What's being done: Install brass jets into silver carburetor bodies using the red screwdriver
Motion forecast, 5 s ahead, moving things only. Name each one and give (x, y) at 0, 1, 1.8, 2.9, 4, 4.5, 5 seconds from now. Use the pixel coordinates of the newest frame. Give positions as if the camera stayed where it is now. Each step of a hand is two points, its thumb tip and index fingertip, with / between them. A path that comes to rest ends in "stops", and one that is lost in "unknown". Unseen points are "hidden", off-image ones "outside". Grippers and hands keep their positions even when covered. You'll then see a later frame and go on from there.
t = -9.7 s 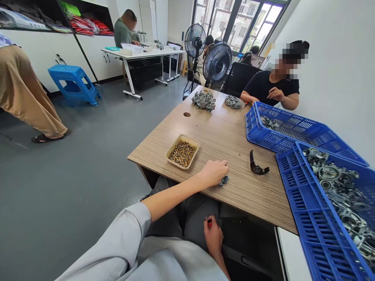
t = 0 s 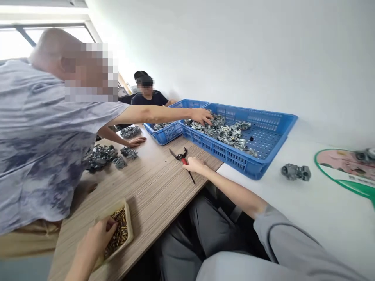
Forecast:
red-handled screwdriver: (187, 166) (181, 174) stops
silver carburetor body: hidden hidden (169, 182) (159, 192) stops
left hand: (115, 224)/(113, 228) (142, 214)/(141, 213) (155, 240)/(161, 244) (153, 191)/(155, 190) (157, 188)/(158, 189) stops
right hand: (182, 167)/(188, 165) (233, 142)/(241, 143) (169, 186)/(164, 177) (185, 163)/(182, 155) (187, 154)/(187, 155) stops

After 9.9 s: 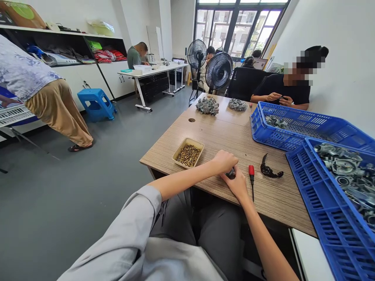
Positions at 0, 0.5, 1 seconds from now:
silver carburetor body: (231, 173) (231, 173) (246, 187)
left hand: (231, 165)/(230, 165) (231, 165)/(229, 165) (245, 181)/(242, 177)
right hand: (220, 172)/(228, 168) (220, 172)/(227, 168) (236, 184)/(248, 179)

